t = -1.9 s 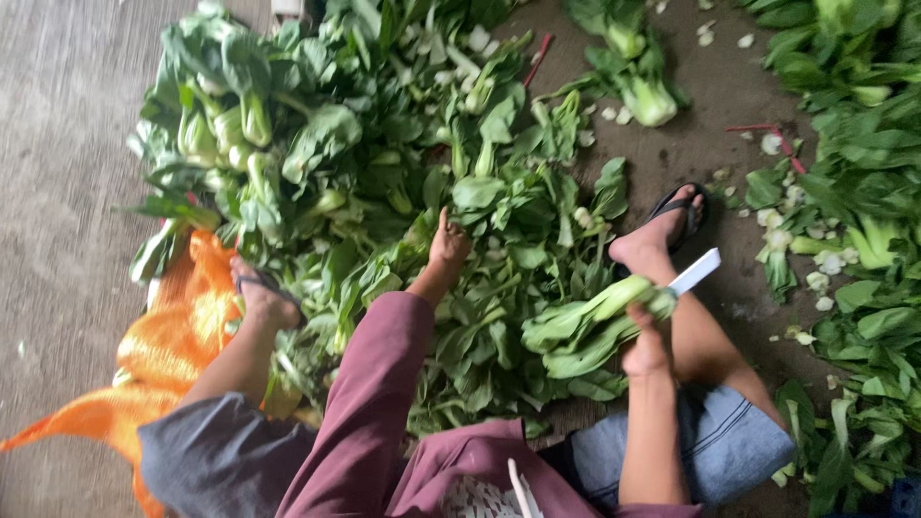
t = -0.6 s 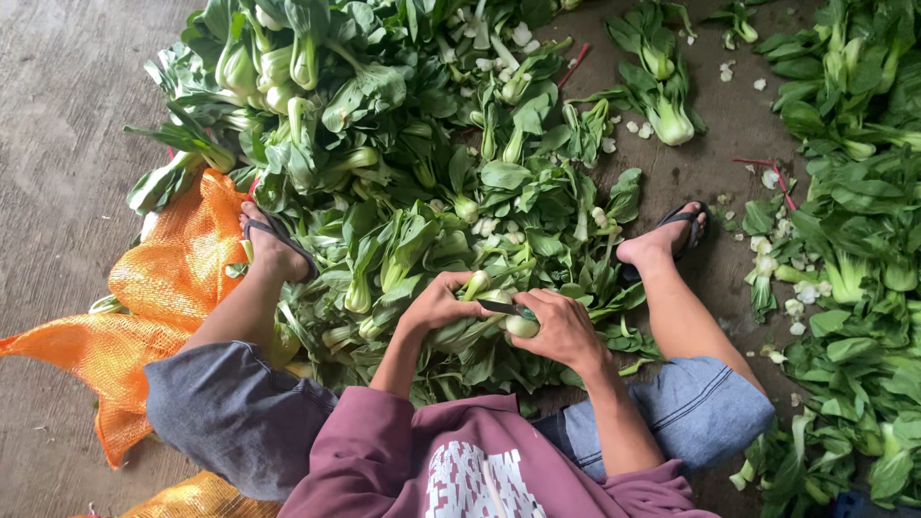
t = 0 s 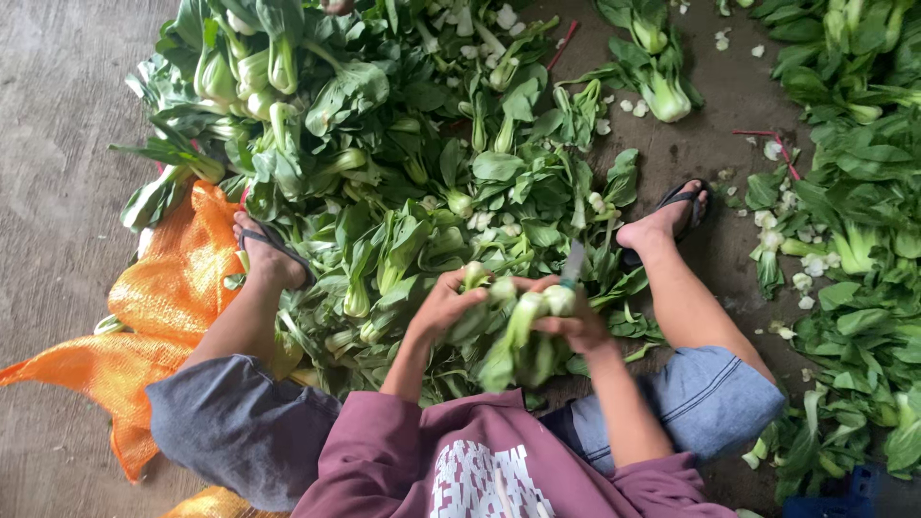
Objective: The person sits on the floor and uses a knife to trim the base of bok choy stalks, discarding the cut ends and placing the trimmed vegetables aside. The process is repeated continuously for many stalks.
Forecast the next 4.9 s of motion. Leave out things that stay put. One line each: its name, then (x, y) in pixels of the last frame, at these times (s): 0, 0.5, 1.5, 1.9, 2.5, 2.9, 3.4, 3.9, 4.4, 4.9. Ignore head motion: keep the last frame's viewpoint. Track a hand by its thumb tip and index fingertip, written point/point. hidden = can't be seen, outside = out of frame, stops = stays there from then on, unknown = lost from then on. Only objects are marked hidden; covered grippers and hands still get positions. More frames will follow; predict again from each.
knife with teal handle: (571, 269) (713, 254) (690, 257) (682, 258) (627, 270) (550, 269) (581, 289) (720, 157) (515, 287) (549, 267)
bok choy head: (535, 324) (616, 288) (585, 291) (621, 317) (587, 332) (541, 336) (529, 329) hidden hidden hidden
bok choy head: (507, 319) (608, 261) (561, 286) (587, 297) (553, 316) (511, 325) (515, 320) hidden hidden hidden
bok choy head: hidden hidden hidden (458, 261) (475, 266) (484, 296) (509, 342) hidden hidden hidden
bok choy head: hidden hidden hidden hidden hidden hidden hidden (446, 278) (478, 281) (490, 283)
left hand: (486, 293)/(491, 284) (485, 272)/(466, 259) (500, 286)/(490, 266) (458, 253)/(463, 241) (466, 261)/(471, 248) (481, 272)/(494, 270) (433, 260)/(444, 257) (451, 290)/(446, 257) (501, 298)/(491, 265) (492, 303)/(493, 269)
right hand: (537, 326)/(532, 297) (634, 273)/(633, 244) (559, 298)/(578, 267) (641, 305)/(630, 255) (577, 326)/(568, 277) (517, 333)/(509, 298) (561, 292)/(541, 293) (724, 170)/(693, 179) (535, 271)/(539, 284) (541, 255)/(527, 271)

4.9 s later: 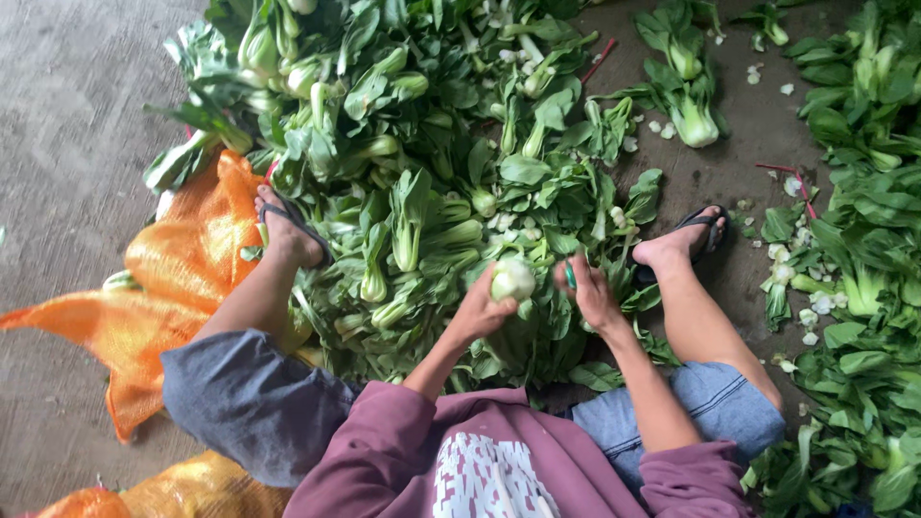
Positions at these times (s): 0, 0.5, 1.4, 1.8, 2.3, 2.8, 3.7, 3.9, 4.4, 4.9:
knife with teal handle: (570, 276) (677, 228) (534, 259) (528, 272) (585, 240) (667, 238) (532, 272) (536, 287) (544, 315) (814, 349)
bok choy head: (511, 285) (608, 281) (541, 283) (538, 293) (555, 291) (624, 309) (545, 297) (572, 286) (501, 350) outside
bok choy head: (409, 227) (395, 218) (512, 251) (528, 268) (528, 279) (586, 279) (542, 286) (561, 283) (504, 360) outside
bok choy head: hidden hidden (447, 204) (447, 204) (447, 204) (448, 208) (502, 272) (497, 261) (416, 263) (475, 293)
left hand: (513, 305)/(514, 272) (437, 239)/(418, 232) (522, 273)/(504, 228) (533, 285)/(515, 252) (527, 248)/(539, 227) (475, 220)/(456, 186) (510, 297)/(509, 263) (489, 251)/(494, 233) (394, 215)/(420, 218) (456, 249)/(476, 250)
right hand: (564, 264)/(547, 278) (626, 264)/(620, 242) (526, 296)/(549, 264) (530, 303)/(548, 268) (561, 284)/(561, 260) (614, 279)/(630, 259) (540, 306)/(547, 269) (555, 285)/(577, 248) (508, 319)/(502, 314) (790, 322)/(790, 312)

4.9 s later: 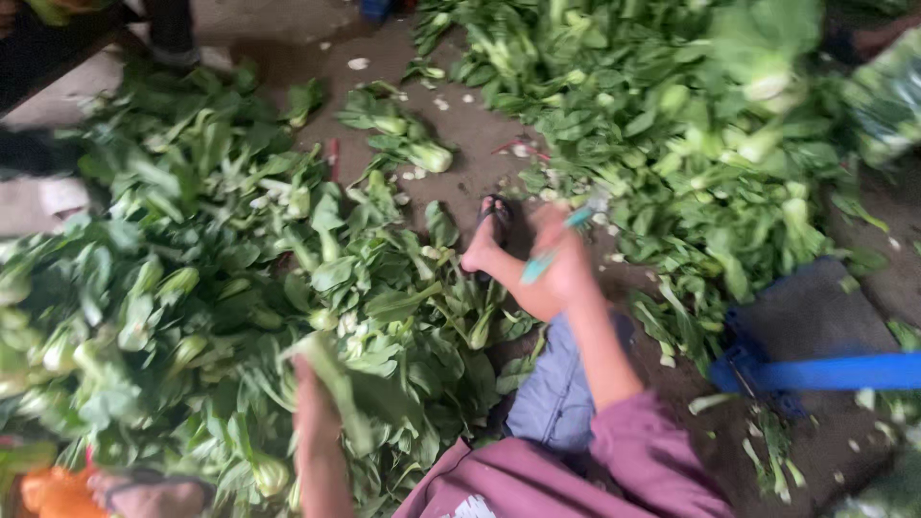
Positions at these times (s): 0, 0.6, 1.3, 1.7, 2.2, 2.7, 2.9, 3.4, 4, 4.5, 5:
knife with teal handle: (567, 233) (529, 163) (382, 323) (319, 353) (399, 301) (452, 239) (439, 253) (370, 312) (368, 310) (379, 234) (377, 251)
bok choy head: (343, 386) (441, 103) hidden hidden hidden hidden hidden hidden hidden hidden hidden
bok choy head: hidden (265, 367) (276, 356) (320, 340) (334, 338) (427, 290) (412, 309) (379, 323) (365, 321) (368, 304) (371, 330)
bok choy head: hidden hidden hidden hidden hidden hidden (350, 358) (328, 341) (333, 364) (354, 299) (360, 323)
bok choy head: (231, 437) (231, 437) (231, 437) (231, 437) (231, 437) (231, 437) (231, 437) (231, 437) (231, 437) (208, 403) (241, 383)
left hand: (297, 365)/(323, 351) (307, 370)/(297, 379) (287, 347)/(260, 341) (346, 347)/(307, 329) (333, 344)/(344, 325) (300, 341)/(282, 359) (356, 337)/(336, 366) (322, 338)/(324, 321) (316, 359)/(327, 341) (262, 381)/(194, 389) (256, 409)/(209, 414)
right hand: (541, 228)/(540, 222) (531, 143)/(518, 148) (374, 308)/(374, 327) (325, 325)/(344, 332) (381, 303)/(378, 307) (432, 274)/(439, 256) (420, 291)/(422, 275) (367, 337)/(364, 312) (353, 335)/(347, 312) (359, 267)/(354, 258) (362, 287)/(356, 277)

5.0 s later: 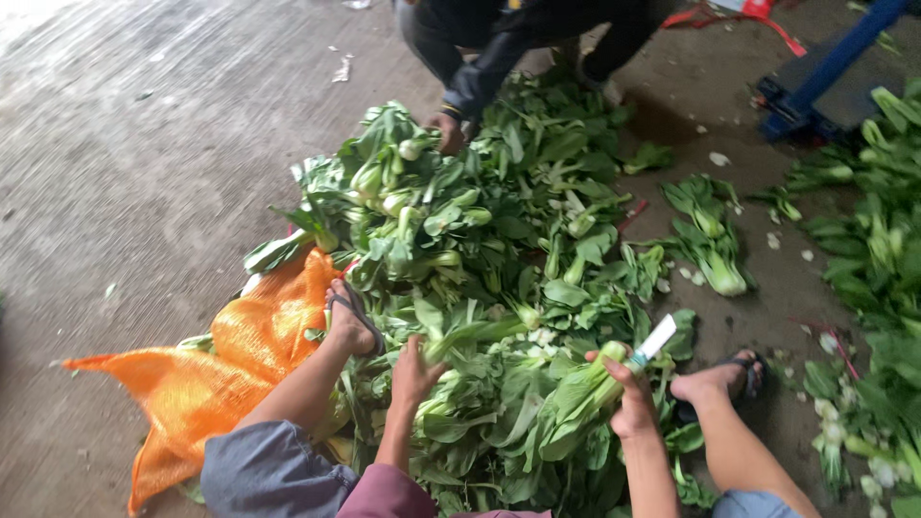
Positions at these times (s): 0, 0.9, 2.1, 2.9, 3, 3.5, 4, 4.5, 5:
knife with teal handle: (646, 348) (519, 405) (634, 369) (519, 414) (520, 414) (587, 400) (552, 413) (544, 415) (525, 398)
bok choy head: (583, 400) (539, 429) (593, 416) (537, 436) (537, 437) (578, 423) (540, 426) (531, 427) (509, 429)
bok choy head: (578, 386) hidden (565, 398) (564, 407) (564, 409) (563, 414) (525, 414) (517, 412) (507, 413)
bok choy head: (458, 338) (512, 393) (458, 381) (514, 402) (514, 404) (504, 394) (490, 411) (499, 400) (499, 420)
left hand: (447, 363)/(423, 336) (530, 423)/(519, 392) (445, 396)/(436, 376) (525, 430)/(506, 392) (528, 435)/(507, 397) (504, 395)/(492, 372) (482, 391)/(489, 399) (483, 398)/(485, 378) (516, 447)/(491, 387)
right hand: (609, 364)/(606, 349) (523, 427)/(538, 403) (596, 391)/(604, 369) (522, 440)/(535, 412) (521, 438)/(535, 412) (555, 421)/(564, 399) (518, 428)/(530, 409) (514, 426)/(527, 407) (520, 408)/(514, 403)

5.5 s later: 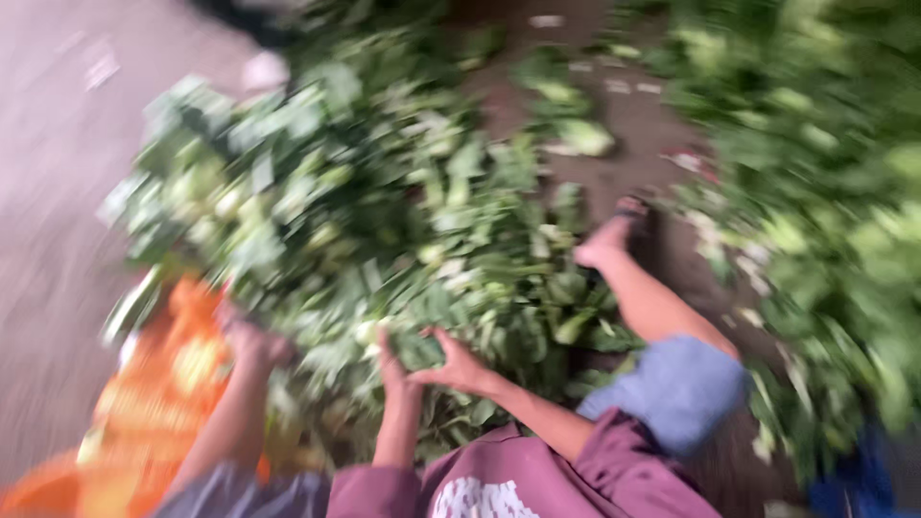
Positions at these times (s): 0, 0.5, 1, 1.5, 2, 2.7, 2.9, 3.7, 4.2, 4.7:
knife with teal handle: (478, 319) (520, 318) (607, 146) (366, 223) (326, 242) (323, 233) (335, 232) (484, 322) (535, 286) (512, 285)
bok choy head: (417, 350) (480, 269) hidden hidden hidden hidden hidden hidden hidden hidden
bok choy head: (409, 347) (467, 265) hidden hidden hidden hidden hidden hidden hidden hidden
bok choy head: (389, 345) (458, 261) hidden hidden hidden hidden hidden hidden hidden hidden
bunch of untrimmed bok choy: (290, 227) (290, 227) (290, 227) (282, 222) (287, 236) (290, 233) (307, 229) (435, 335) hidden hidden
bok choy head: hidden hidden hidden hidden hidden hidden hidden hidden (321, 310) (428, 276)
left hand: (378, 328)/(396, 317) (387, 305)/(402, 301) (259, 272)/(267, 289) (225, 205)/(212, 229) (251, 203)/(231, 218) (272, 205)/(249, 215) (280, 214)/(258, 217) (410, 339)/(380, 325) (366, 317)/(364, 321) (422, 319)/(415, 309)
right hand: (413, 380)/(422, 332) (505, 313)/(494, 275) (530, 197)/(559, 192) (347, 209)/(339, 215) (335, 229)/(308, 240) (330, 219)/(307, 230) (337, 216)/(313, 226) (487, 299)/(468, 307) (514, 277)/(502, 272) (490, 318)/(490, 281)

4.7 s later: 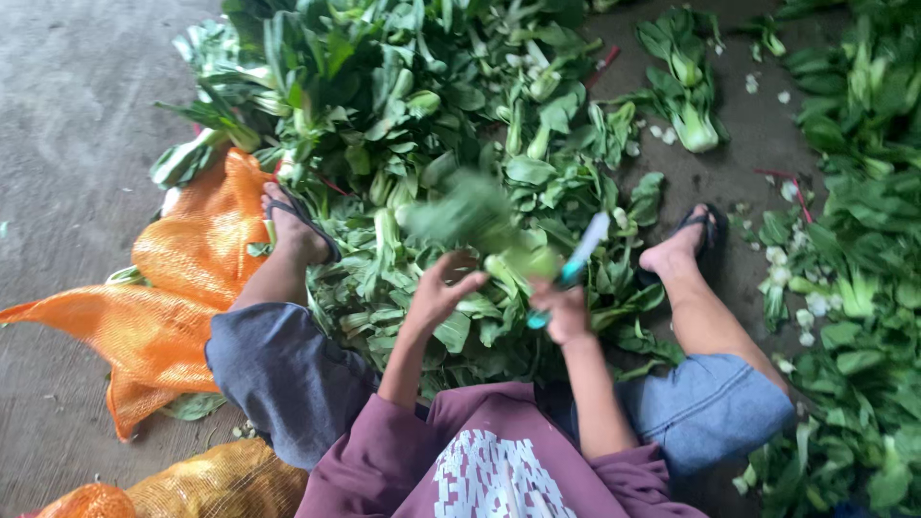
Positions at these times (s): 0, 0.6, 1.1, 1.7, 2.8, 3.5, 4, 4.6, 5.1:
knife with teal handle: (573, 266) (560, 277) (560, 289) (597, 284) (597, 298) (524, 312) (587, 300) (785, 314) (710, 285)
bok choy head: (489, 230) (523, 290) (509, 277) (516, 285) (581, 311) (540, 332) (581, 315) (677, 312) (618, 314)
bok choy head: hidden hidden hidden hidden (509, 292) (519, 295) (511, 303) (685, 287) (617, 293)
left hand: (477, 274)/(469, 260) (482, 269)/(482, 270) (533, 295)/(512, 257) (531, 299)/(520, 273) (508, 311)/(503, 275) (532, 324)/(518, 287) (527, 315)/(517, 286) (555, 332)/(547, 303) (511, 300)/(499, 280)
right hand: (541, 293)/(549, 254) (531, 290)/(534, 281) (571, 285)/(568, 284) (574, 290)/(582, 279) (563, 318)/(577, 298) (531, 339)/(540, 304) (557, 320)/(569, 295) (736, 309)/(720, 279) (664, 300)/(665, 274)

